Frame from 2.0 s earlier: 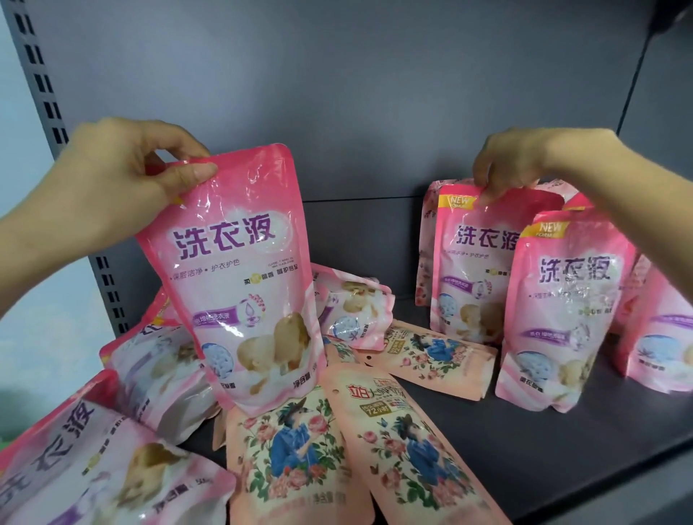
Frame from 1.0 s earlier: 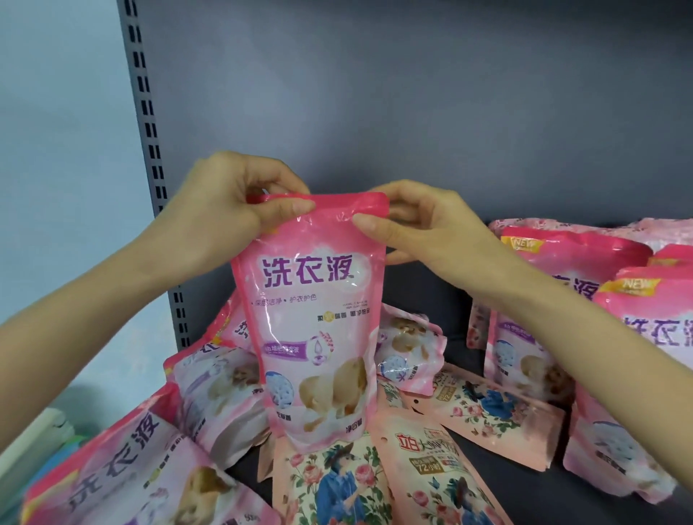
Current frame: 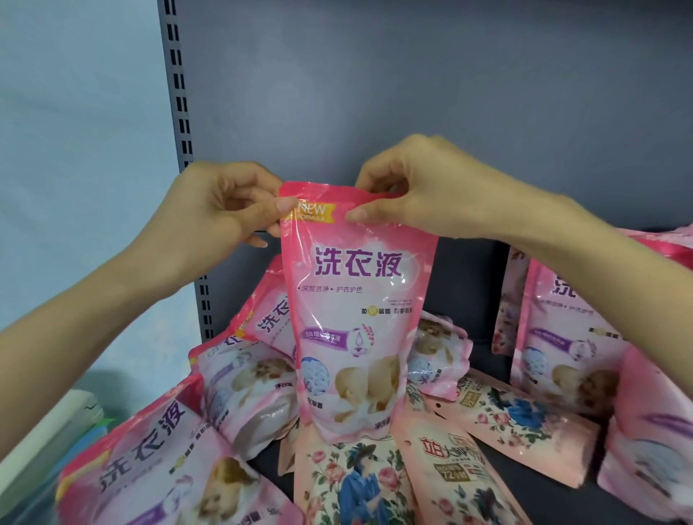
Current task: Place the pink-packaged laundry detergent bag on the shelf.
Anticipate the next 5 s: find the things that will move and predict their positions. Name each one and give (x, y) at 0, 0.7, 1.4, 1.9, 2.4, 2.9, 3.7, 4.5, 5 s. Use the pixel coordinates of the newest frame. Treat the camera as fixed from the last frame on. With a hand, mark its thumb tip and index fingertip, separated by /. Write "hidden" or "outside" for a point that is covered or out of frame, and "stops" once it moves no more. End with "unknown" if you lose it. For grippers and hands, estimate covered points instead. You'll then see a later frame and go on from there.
pink laundry detergent bag: (355, 308) (401, 287) (448, 247) (470, 249) (487, 263) (491, 297) (496, 309) stops
pink laundry detergent bag: (273, 316) (309, 322) (318, 324) (317, 323) (311, 320) (313, 312) (369, 291) (396, 290) (468, 294)
left hand: (298, 198)/(299, 201) (273, 309)/(262, 287) (257, 307)/(256, 318) (257, 308)/(256, 318) (252, 295)/(253, 307) (253, 275)/(254, 287) (350, 190)/(350, 202) (371, 196)/(373, 196) (402, 180)/(419, 214)
right hand: (345, 212)/(356, 210) (389, 193)/(396, 190) (436, 166)/(445, 155) (476, 177)/(474, 173) (499, 186)/(498, 181) (504, 228)/(507, 221) (374, 203)/(379, 182) (393, 194)/(403, 196) (462, 194)/(471, 193)

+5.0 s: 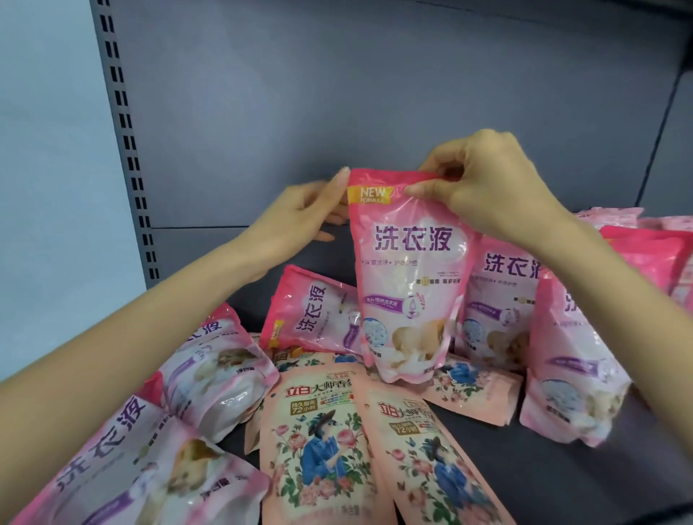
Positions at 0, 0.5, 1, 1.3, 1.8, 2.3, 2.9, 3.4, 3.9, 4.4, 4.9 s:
pink laundry detergent bag: (409, 273) (467, 290) (538, 317) (556, 358) (554, 359) (548, 363) stops
pink laundry detergent bag: (325, 314) (342, 319) (340, 319) (343, 316) (349, 308) (364, 287) (351, 268) (323, 276) (320, 276) (369, 256) (388, 269)
pink laundry detergent bag: hidden hidden hidden hidden (311, 331) (311, 331) (311, 331) (311, 331) (311, 331) (311, 331) (324, 315)
left hand: (346, 173)/(364, 203) (299, 318)/(279, 304) (284, 322)/(276, 309) (287, 312)/(282, 298) (297, 273)/(297, 269) (335, 221)/(337, 221) (353, 182)/(354, 182) (307, 193)/(303, 189) (302, 188)/(298, 190) (275, 286)/(264, 306) (311, 324)/(304, 313)
right hand: (398, 183)/(407, 183) (455, 187)/(471, 195) (530, 210)/(545, 218) (543, 258)/(553, 263) (495, 265)/(504, 244) (381, 267)/(376, 233) (371, 193)/(374, 181) (335, 200)/(341, 196) (318, 204)/(326, 206) (367, 186)/(373, 186) (381, 203)/(385, 201)

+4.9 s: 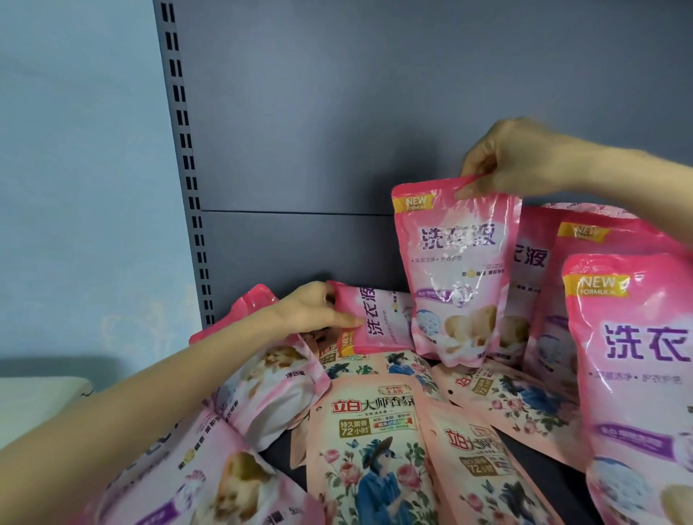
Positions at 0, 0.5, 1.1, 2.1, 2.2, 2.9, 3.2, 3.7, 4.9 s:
pink laundry detergent bag: (641, 390) (641, 390) (641, 390) (641, 390) (641, 390) (641, 390) (641, 390) (586, 440) (621, 419)
pink laundry detergent bag: (457, 271) (459, 269) (473, 270) (439, 270) stops
pink laundry detergent bag: (384, 322) (382, 301) (379, 244) (320, 254) (320, 255) (327, 255) (329, 256) (330, 259) (332, 263)
left hand: (361, 324)/(352, 310) (360, 287)/(365, 277) (372, 184)/(373, 171) (318, 185)/(327, 181) stops
right hand: (454, 194)/(458, 191) (456, 193)/(463, 194) (470, 200)/(479, 197) (445, 215)/(457, 208) (446, 214)/(452, 207) (499, 283)/(499, 257) (483, 329)/(473, 285) (473, 304)/(466, 306) (654, 278)/(640, 281)

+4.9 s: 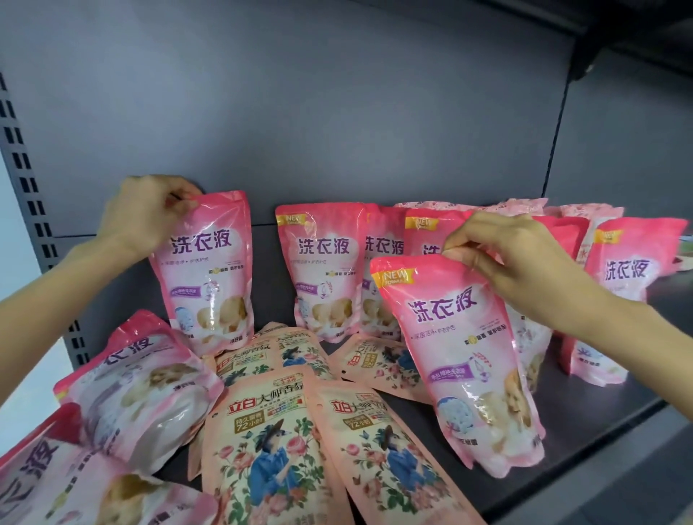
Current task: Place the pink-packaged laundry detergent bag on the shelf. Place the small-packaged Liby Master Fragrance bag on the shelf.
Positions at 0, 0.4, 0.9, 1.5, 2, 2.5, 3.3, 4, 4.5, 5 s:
pink laundry detergent bag: (460, 359) (460, 361) (485, 341) (482, 342) (522, 337) (566, 343) (560, 338) (533, 344) (503, 369) (495, 383)
pink laundry detergent bag: (208, 273) (206, 272) (217, 270) (249, 265) (251, 266) (256, 267) (260, 266) (244, 264) stops
small peach Liby fragrance bag: (381, 365) (381, 365) (381, 365) (381, 365) (381, 365) (381, 365) (381, 365) (381, 365) (376, 357) (371, 351)
left hand: (194, 199)/(202, 195) (194, 197)/(201, 195) (213, 192)/(220, 190) (236, 200)/(240, 192) (244, 215)/(244, 188) (248, 217)/(244, 190) (254, 213)/(247, 188) (360, 339)/(358, 306) unknown
right hand: (448, 250)/(444, 254) (437, 276)/(433, 273) (487, 233)/(491, 239) (484, 248)/(485, 242) (543, 242)/(555, 244) (560, 246)/(573, 246) (569, 246)/(584, 242) (533, 273)/(563, 231) (436, 357)/(416, 333) (427, 356)/(413, 329)

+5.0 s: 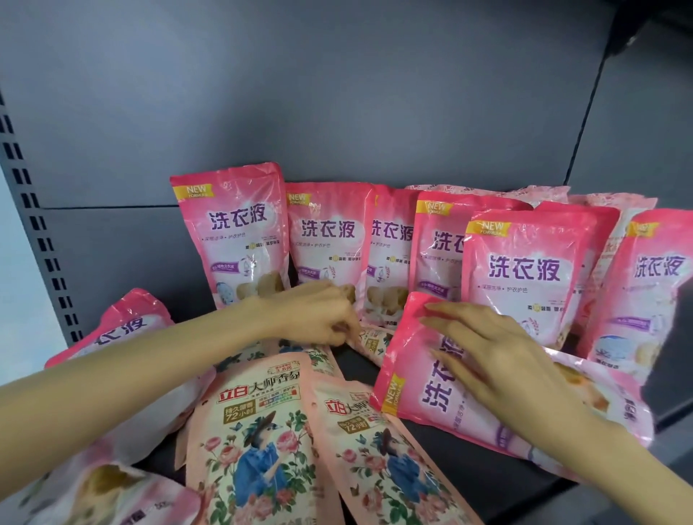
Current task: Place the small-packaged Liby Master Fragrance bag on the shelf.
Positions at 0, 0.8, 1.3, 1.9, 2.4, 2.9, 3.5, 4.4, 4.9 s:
pink laundry detergent bag: (509, 390) (479, 386) (479, 386) (479, 386) (479, 386) (479, 386) (479, 386) (479, 386) (509, 397)
small peach Liby fragrance bag: (374, 341) (321, 270) (332, 281) (328, 258) (340, 281) (341, 291) (311, 277) (355, 287) (345, 283)
left hand: (351, 336)/(359, 340) (345, 210)/(345, 206) (355, 219)/(349, 201) (293, 169)/(310, 193) (331, 219)/(343, 203) (335, 213)/(336, 213) (328, 208)/(329, 205) (339, 235)/(341, 225) (363, 271)/(356, 256)
right hand: (433, 352)/(419, 322) (388, 288)/(384, 235) (348, 263)/(352, 263) (342, 231)/(331, 233) (338, 259)/(316, 255) (347, 217)/(327, 231) (337, 226)/(344, 224) (386, 238)/(380, 227) (398, 331)/(401, 330)

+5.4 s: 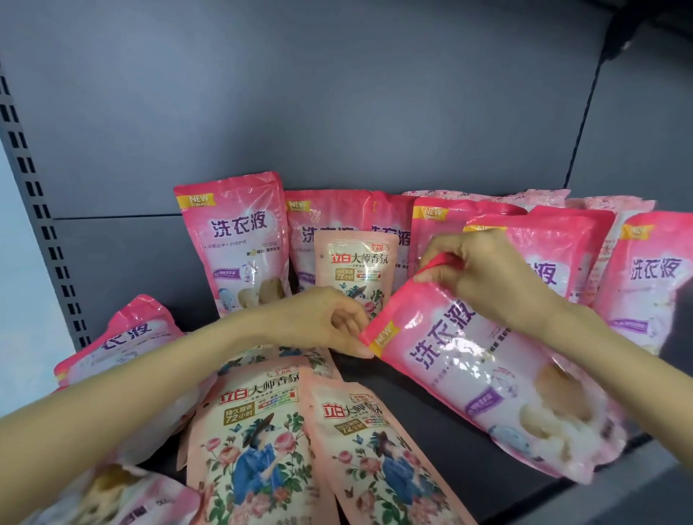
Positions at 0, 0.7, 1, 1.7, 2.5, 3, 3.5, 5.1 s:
pink laundry detergent bag: (496, 370) (424, 313) (406, 291) (405, 277) stops
pink laundry detergent bag: (130, 341) (130, 341) (130, 341) (130, 341) (130, 341) (155, 378) (141, 373) (135, 297)
pink laundry detergent bag: (114, 498) (114, 498) (114, 498) (114, 498) (114, 498) (114, 498) (114, 498) (99, 513)
left hand: (366, 354)/(372, 342) (382, 237)/(377, 234) (383, 217)/(381, 210) (311, 239)/(307, 209) (70, 321)/(65, 299) (85, 353)/(67, 375) (53, 331)/(49, 337) outside
right hand: (412, 279)/(417, 279) (431, 211)/(440, 212) (435, 215)/(448, 215) (370, 306)/(359, 263) (189, 317)/(190, 267) (129, 331)/(143, 308) (137, 315)/(148, 283) (173, 205)/(180, 191)

